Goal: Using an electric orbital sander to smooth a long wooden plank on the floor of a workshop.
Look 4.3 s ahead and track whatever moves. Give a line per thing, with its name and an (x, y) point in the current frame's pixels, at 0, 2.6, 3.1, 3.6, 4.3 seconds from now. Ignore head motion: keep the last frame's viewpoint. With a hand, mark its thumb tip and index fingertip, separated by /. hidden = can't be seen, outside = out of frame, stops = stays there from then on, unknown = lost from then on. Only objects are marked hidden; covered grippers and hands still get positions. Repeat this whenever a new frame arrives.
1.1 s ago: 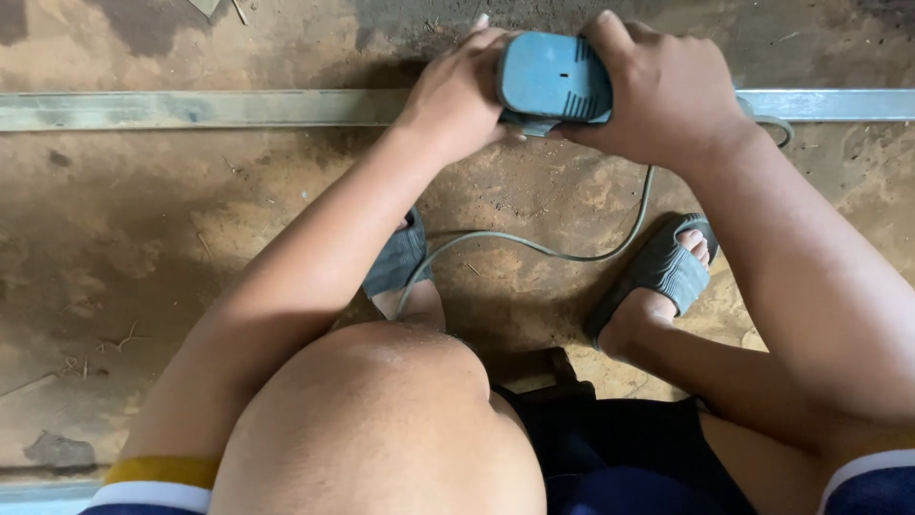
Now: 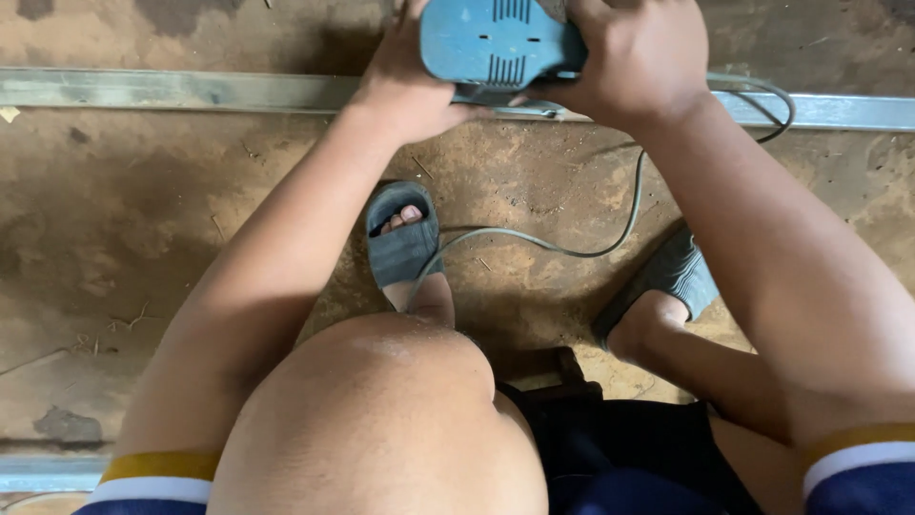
blue electric orbital sander: (536, 46) (483, 62) (479, 63) (558, 66) (515, 76)
long grey-blue metal beam: (457, 97) (457, 97) (457, 97) (457, 97) (416, 100)
left hand: (503, 119)/outside (447, 111)/(424, 31) (440, 109)/(416, 34) (498, 114)/(485, 38) (485, 136)/(470, 36)

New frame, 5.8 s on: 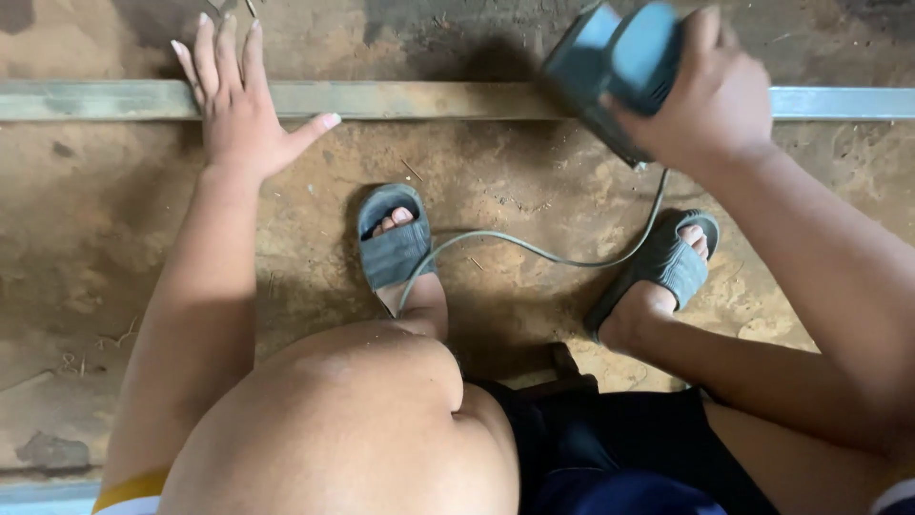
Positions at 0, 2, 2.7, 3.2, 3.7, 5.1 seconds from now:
blue electric orbital sander: (643, 79) (544, 53) (480, 52) (606, 67) (740, 76) (529, 61)
long grey-blue metal beam: (457, 100) (429, 98) (421, 96) (420, 101) (444, 99) (435, 101)
right hand: (611, 97)/(694, 39) (501, 64)/outside (415, 74)/outside (572, 61)/outside (728, 59)/(789, 2) (477, 82)/outside

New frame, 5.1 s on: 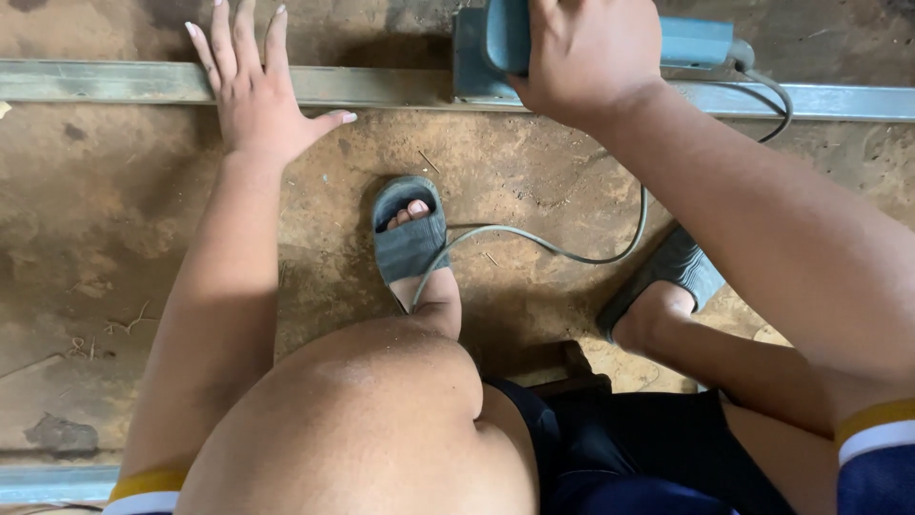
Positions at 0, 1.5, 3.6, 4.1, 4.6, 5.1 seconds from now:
blue electric orbital sander: (558, 49) (754, 77) (749, 91) (600, 67) (499, 69) (598, 74)
long grey-blue metal beam: (457, 89) (463, 94) (443, 82) (441, 76) (447, 74) (450, 74)
left hand: (353, 115)/(277, 12) (356, 118)/(278, 12) (347, 107)/(298, 31) (345, 102)/(289, 66) (347, 103)/(293, 73) (346, 98)/(286, 59)
right hand: (501, 71)/outside (725, 64)/(785, 18) (729, 97)/(793, 53) (580, 64)/(604, 13) (478, 64)/(476, 50) (572, 75)/(602, 24)

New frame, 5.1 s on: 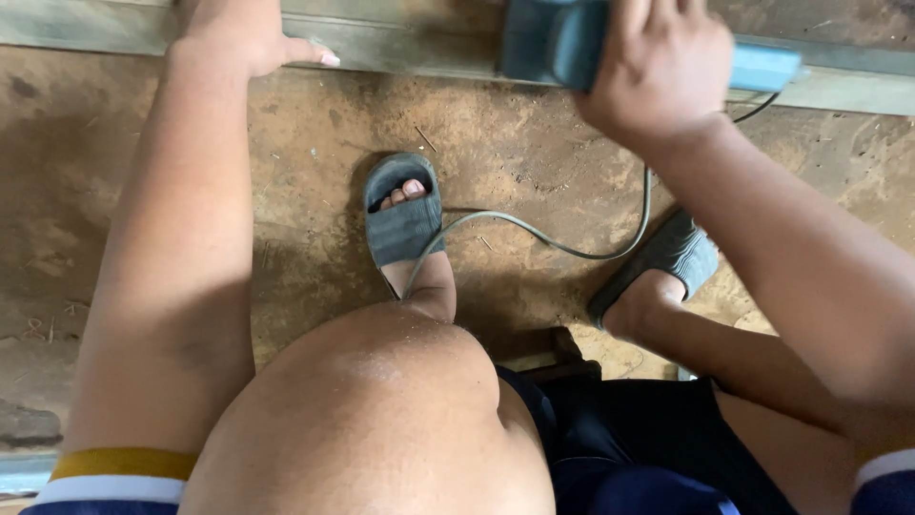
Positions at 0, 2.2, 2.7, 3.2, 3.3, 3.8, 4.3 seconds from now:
blue electric orbital sander: (615, 46) (599, 55) (766, 58) (741, 58) (693, 54) (573, 59) (559, 66)
long grey-blue metal beam: (450, 40) (449, 40) (450, 42) (448, 44) (449, 39) (448, 40) (447, 60)
right hand: (586, 46)/outside (585, 54)/(604, 28) (754, 54)/(832, 27) (716, 51)/(796, 9) (673, 49)/(739, 19) (556, 78)/(580, 28) (531, 77)/(560, 33)

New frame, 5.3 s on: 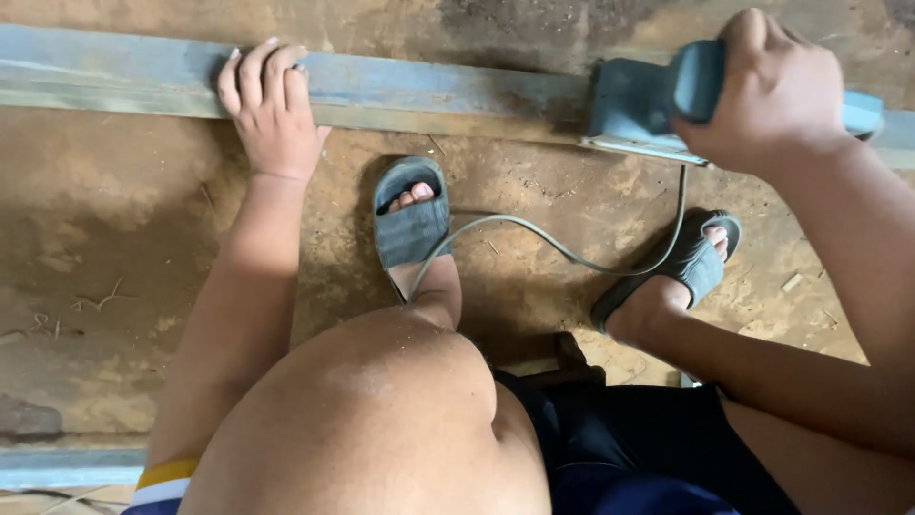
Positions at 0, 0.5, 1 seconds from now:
blue electric orbital sander: (701, 103) (634, 86) (569, 69)

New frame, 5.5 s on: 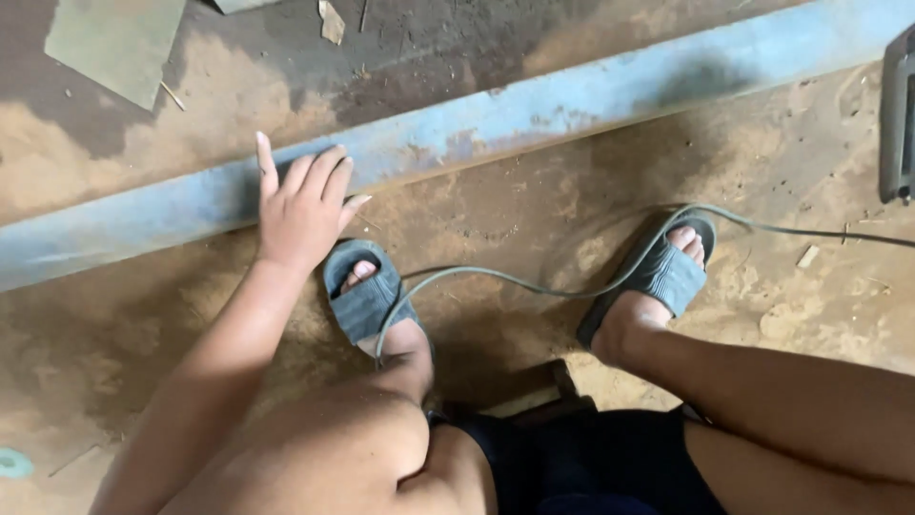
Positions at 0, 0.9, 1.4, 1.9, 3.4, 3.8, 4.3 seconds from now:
blue electric orbital sander: hidden hidden (549, 131) (532, 142) (554, 163) (559, 144) (572, 141)
long grey-blue metal beam: (450, 134) (406, 169) (384, 178) (389, 177) (410, 169) stops
left hand: (364, 193)/(344, 156) (349, 222)/(315, 155) (350, 225)/(308, 159) stops

